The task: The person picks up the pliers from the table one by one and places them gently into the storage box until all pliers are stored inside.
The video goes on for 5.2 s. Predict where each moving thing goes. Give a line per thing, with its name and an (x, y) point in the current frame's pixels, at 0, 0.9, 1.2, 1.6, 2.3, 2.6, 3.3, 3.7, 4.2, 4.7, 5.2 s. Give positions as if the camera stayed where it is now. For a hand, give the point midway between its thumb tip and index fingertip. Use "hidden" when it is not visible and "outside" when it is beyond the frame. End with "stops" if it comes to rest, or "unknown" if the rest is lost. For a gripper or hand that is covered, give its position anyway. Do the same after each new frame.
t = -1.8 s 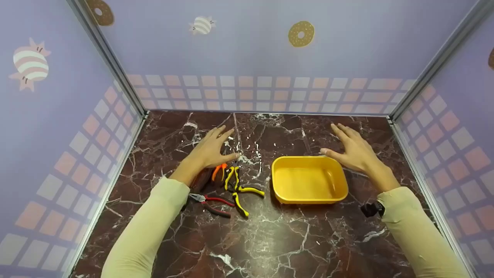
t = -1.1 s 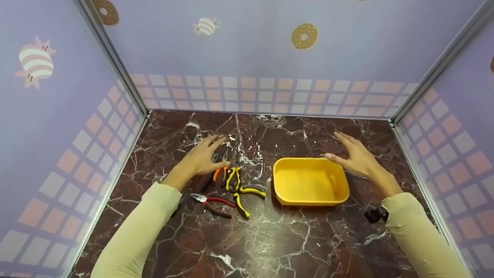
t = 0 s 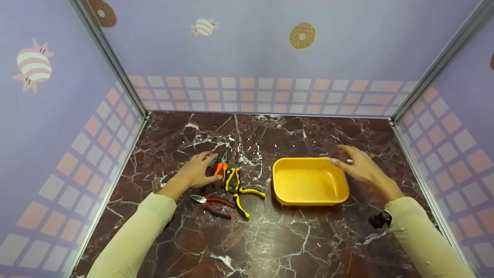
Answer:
left hand: (217, 162) (213, 165) (212, 166) (213, 167) (210, 169) (208, 169) (207, 170) (206, 171) (202, 172) stops
right hand: (332, 149) (335, 160) stops

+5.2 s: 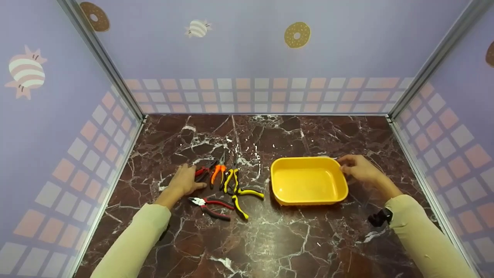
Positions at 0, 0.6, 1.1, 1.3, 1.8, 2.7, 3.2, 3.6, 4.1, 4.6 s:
red and black combination pliers: (203, 171) (203, 170) (203, 168) (204, 168) (210, 167) (227, 164) (236, 160) (244, 159) (256, 160) (265, 160)
left hand: (199, 172) (196, 170) (198, 168) (199, 167) (208, 166) (224, 163) (233, 159) (241, 159) (252, 160) (262, 160)

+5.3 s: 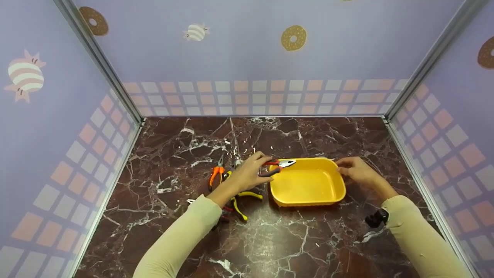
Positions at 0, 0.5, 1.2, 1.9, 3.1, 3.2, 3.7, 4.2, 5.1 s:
red and black combination pliers: (275, 166) (282, 170) (292, 175) (301, 181) (302, 188) stops
left hand: (271, 166) (278, 170) (288, 176) (296, 181) (296, 188) stops

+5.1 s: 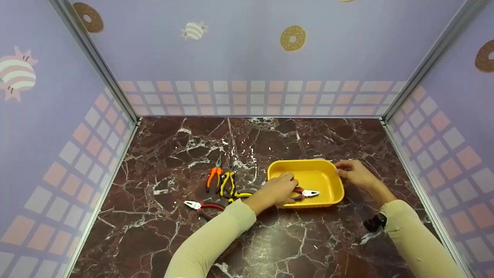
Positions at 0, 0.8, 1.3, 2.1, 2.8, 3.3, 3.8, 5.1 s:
left hand: (293, 191) (294, 191) (294, 191) (294, 190) (294, 190) (295, 188) (298, 185) (279, 170)

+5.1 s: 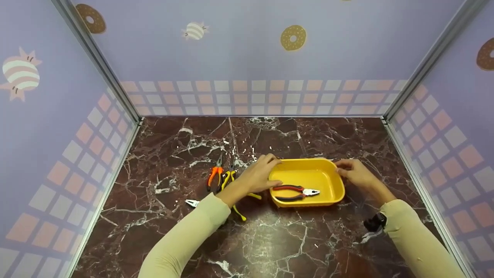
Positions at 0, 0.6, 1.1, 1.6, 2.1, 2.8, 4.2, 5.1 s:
left hand: (280, 169) (270, 163) (254, 157) (245, 152) (236, 149) (226, 149) (216, 163) (216, 166)

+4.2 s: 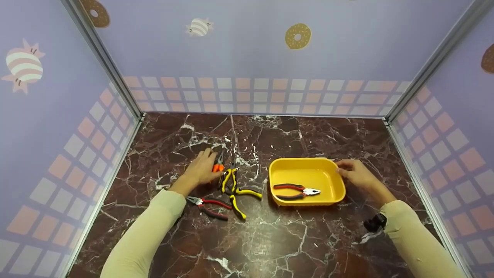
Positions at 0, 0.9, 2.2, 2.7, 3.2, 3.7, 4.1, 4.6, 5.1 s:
orange-handled needle-nose pliers: (218, 169) (219, 168) (217, 166) (216, 166) (220, 161) (230, 160) (238, 158) (252, 158) (264, 157)
left hand: (217, 160) (217, 164) (212, 166) (212, 168) (217, 160) (229, 159) (237, 157) (252, 157) (263, 156)

